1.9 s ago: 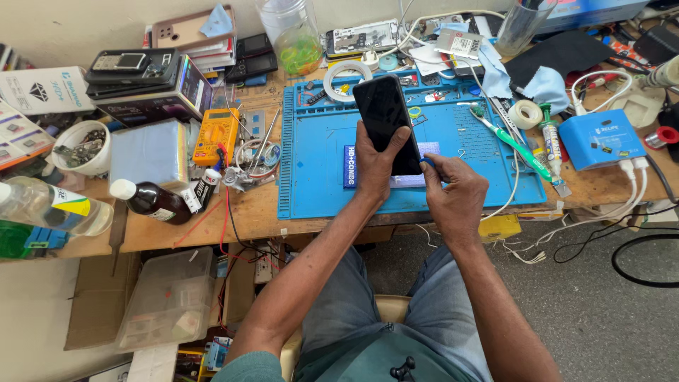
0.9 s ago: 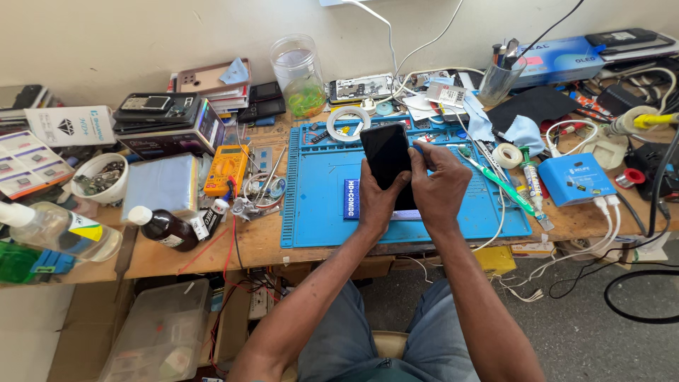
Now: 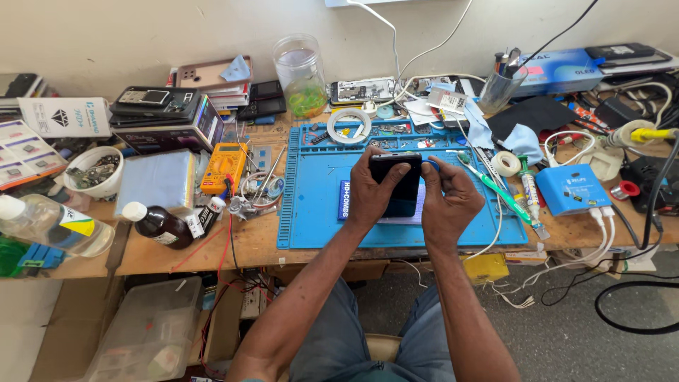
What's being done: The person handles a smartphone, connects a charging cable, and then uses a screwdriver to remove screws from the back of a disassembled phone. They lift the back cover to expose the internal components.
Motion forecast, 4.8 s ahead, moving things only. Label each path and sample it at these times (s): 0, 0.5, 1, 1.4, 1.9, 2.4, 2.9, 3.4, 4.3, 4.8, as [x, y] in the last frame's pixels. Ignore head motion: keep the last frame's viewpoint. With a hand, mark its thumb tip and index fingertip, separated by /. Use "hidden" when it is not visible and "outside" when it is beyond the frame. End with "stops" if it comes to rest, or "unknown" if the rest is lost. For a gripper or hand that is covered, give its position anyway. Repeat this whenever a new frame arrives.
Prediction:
black smartphone: [398, 185] [403, 187] [412, 189] [419, 188] [424, 184] [430, 184] [444, 173] [403, 194] [390, 195] [394, 193]
blue pry pick: [431, 163] [437, 176] [439, 175] [423, 180] [417, 174] [416, 173] [465, 168] [436, 187] [424, 187] [403, 186]
left hand: [408, 166]/[393, 166] [414, 180]/[401, 175] [425, 185]/[410, 177] [435, 182]/[419, 173] [432, 183]/[422, 170] [435, 186]/[426, 168] [446, 183]/[438, 164] [409, 201]/[406, 186] [372, 205]/[370, 190] [381, 199]/[376, 192]
right hand: [425, 165]/[430, 159] [434, 177]/[438, 172] [439, 174]/[445, 168] [437, 178]/[435, 168] [433, 168]/[428, 158] [433, 167]/[431, 159] [473, 161]/[474, 155] [439, 184]/[440, 181] [430, 186]/[433, 181] [419, 183]/[420, 179]

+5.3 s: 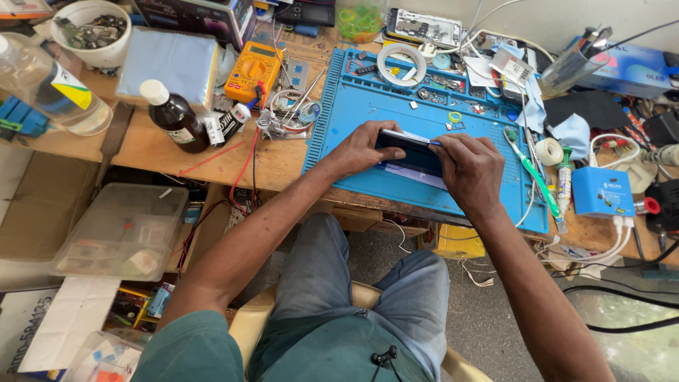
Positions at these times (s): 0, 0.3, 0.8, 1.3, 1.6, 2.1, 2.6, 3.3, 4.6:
black smartphone: [418, 153] [421, 149] [426, 157] [428, 158] [430, 129] [422, 127] [429, 127] [425, 136] [381, 118]
blue pry pick: [435, 142] [396, 135] [488, 130] [501, 148] stops
left hand: [405, 156]/[403, 147] [406, 157]/[405, 146] [407, 157]/[407, 146] [404, 148]/[410, 132] [430, 154]/[405, 102] [420, 156]/[407, 99] [420, 158]/[411, 98] [403, 167]/[414, 108] [360, 121]/[383, 107]
right hand: [433, 146]/[437, 143] [400, 140]/[400, 134] [477, 138]/[481, 123] [457, 176]/[437, 169] [437, 162]/[430, 149] [424, 165]/[426, 145] [437, 152]/[429, 140] [437, 123]/[448, 90] [449, 135]/[450, 110]

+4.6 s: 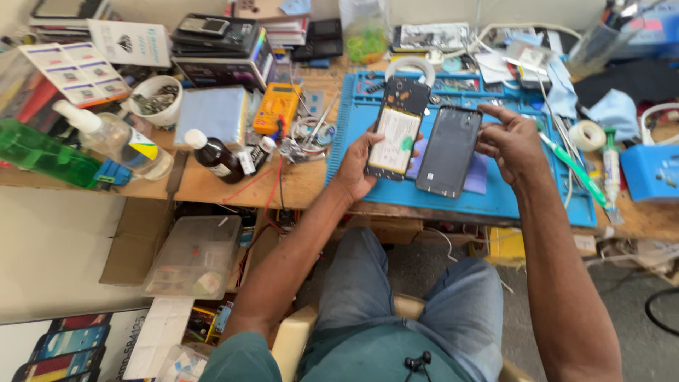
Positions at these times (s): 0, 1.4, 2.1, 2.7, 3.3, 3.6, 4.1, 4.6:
black smartphone: [397, 128] [456, 157] [439, 164] stops
black phone back cover: [449, 151] [360, 137] stops
white multi-head charging cable: [621, 258] [621, 258] [621, 258] [621, 258] [671, 297] [564, 264] [641, 273] [641, 273]
white charging cable: outside outside [574, 287] [536, 298] [574, 288] [539, 290] [540, 281] [533, 316]
left hand: [381, 134]/[404, 118] [356, 195]/[353, 158] [356, 254]/[363, 238] [389, 273]/[400, 258] [508, 263]/[508, 267] [524, 286]/[528, 281] [493, 250]/[494, 246] [525, 311]/[533, 290]
right hand: [478, 134]/[478, 108] [476, 143]/[467, 137] [575, 295]/[570, 280] [494, 284]/[501, 292] [572, 300]/[583, 270] [521, 279]/[525, 257] [510, 259]/[510, 267] [523, 302]/[531, 298]

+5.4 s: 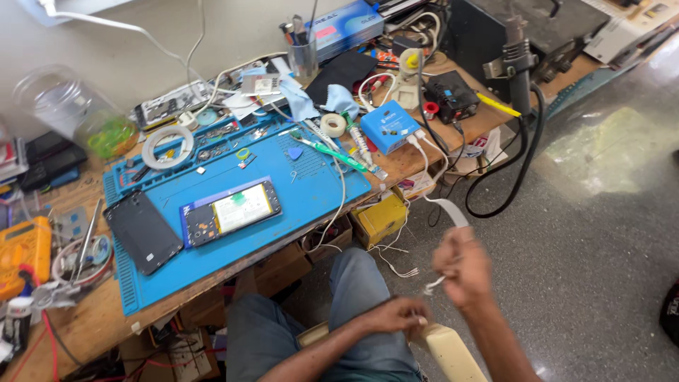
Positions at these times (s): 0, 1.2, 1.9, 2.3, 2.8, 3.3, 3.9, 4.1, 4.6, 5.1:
black smartphone: [232, 212] [232, 212] [232, 212] [249, 207] [230, 194] [210, 215] [276, 278] [312, 285] [329, 302] [303, 251]
white multi-head charging cable: [401, 233] [401, 233] [401, 233] [401, 233] [401, 233] [401, 233] [401, 233] [401, 233] [379, 233] [365, 253]
white charging cable: [451, 218] [385, 272] [356, 287] [374, 275] [377, 272] [424, 278] [401, 212] stops
left hand: [421, 337]/[434, 292] [417, 304]/[415, 314] [346, 290]/[345, 269] [262, 229]/[251, 184] [254, 217]/[222, 162] [232, 237]/[188, 193] [293, 321]/[287, 261] [319, 315]/[322, 263] [334, 324]/[340, 267] [305, 282]/[320, 216]
right hand: [465, 229]/[450, 240] [411, 252]/[397, 244] [388, 259]/[378, 254] [387, 252]/[379, 246] [390, 243]/[383, 237] [429, 245]/[429, 242] [377, 231]/[368, 227] [403, 213]/[405, 210] [384, 261]/[386, 269] [402, 311]/[399, 310]

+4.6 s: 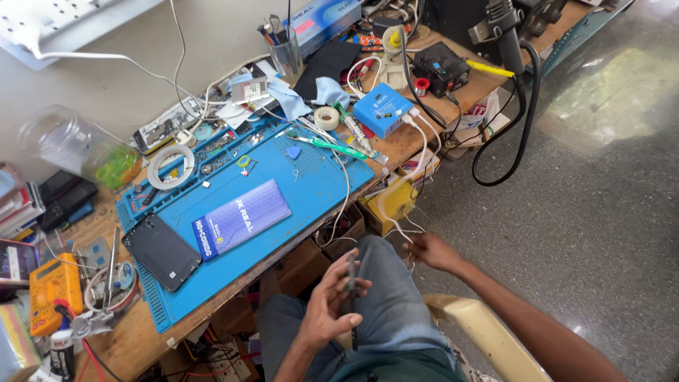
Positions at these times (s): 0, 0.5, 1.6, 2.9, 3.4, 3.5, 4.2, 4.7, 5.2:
black smartphone: [351, 292] [317, 246] [330, 355] [339, 322] [337, 329] [338, 331] [332, 336] [328, 343] [326, 350]
white multi-head charging cable: [390, 218] [379, 239] [460, 251] [351, 285] [340, 313] [343, 316] [354, 319] [358, 322] [366, 325]
left hand: [359, 313]/[357, 257] [324, 276]/[329, 210] [317, 335]/[350, 316] [351, 311]/[350, 305] [353, 329]/[355, 318] [352, 332]/[355, 320] [352, 333]/[356, 321] [353, 334]/[354, 321] [358, 338]/[353, 322]
right hand: [400, 244]/[403, 252] [426, 291]/[422, 290] [641, 184]/[650, 173] [386, 280]/[380, 269] [381, 310]/[367, 302] [387, 311]/[367, 308] [382, 317]/[371, 309] [382, 321]/[371, 311] [383, 333]/[367, 317]

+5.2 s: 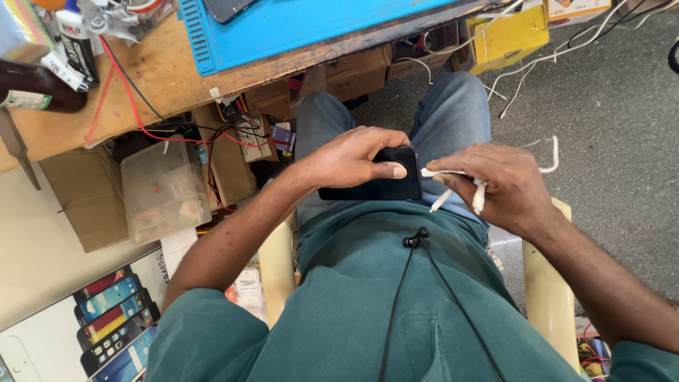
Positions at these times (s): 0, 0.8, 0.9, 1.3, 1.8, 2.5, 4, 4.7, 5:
black smartphone: [377, 177] [426, 49] [420, 31] outside outside [413, 3] [389, 28] [393, 25] [396, 23]
white multi-head charging cable: [469, 183] [433, 146] [430, 141] [423, 118] [426, 110] [425, 120] stops
left hand: [406, 178]/[405, 160] [361, 68]/[360, 13] [390, 86]/[397, 43] [387, 34]/[391, 9] [404, 32]/[402, 29] [414, 59]/[415, 34] [381, 11]/outside [380, 8]/outside [386, 2]/outside
right hand: [435, 186]/[429, 163] [438, 110]/[436, 100] [434, 99]/[432, 88] [431, 51]/[425, 33] [424, 54]/[424, 35] [416, 71]/[420, 60] [397, 86]/[405, 80] [401, 82]/[409, 76] [402, 82]/[410, 78]

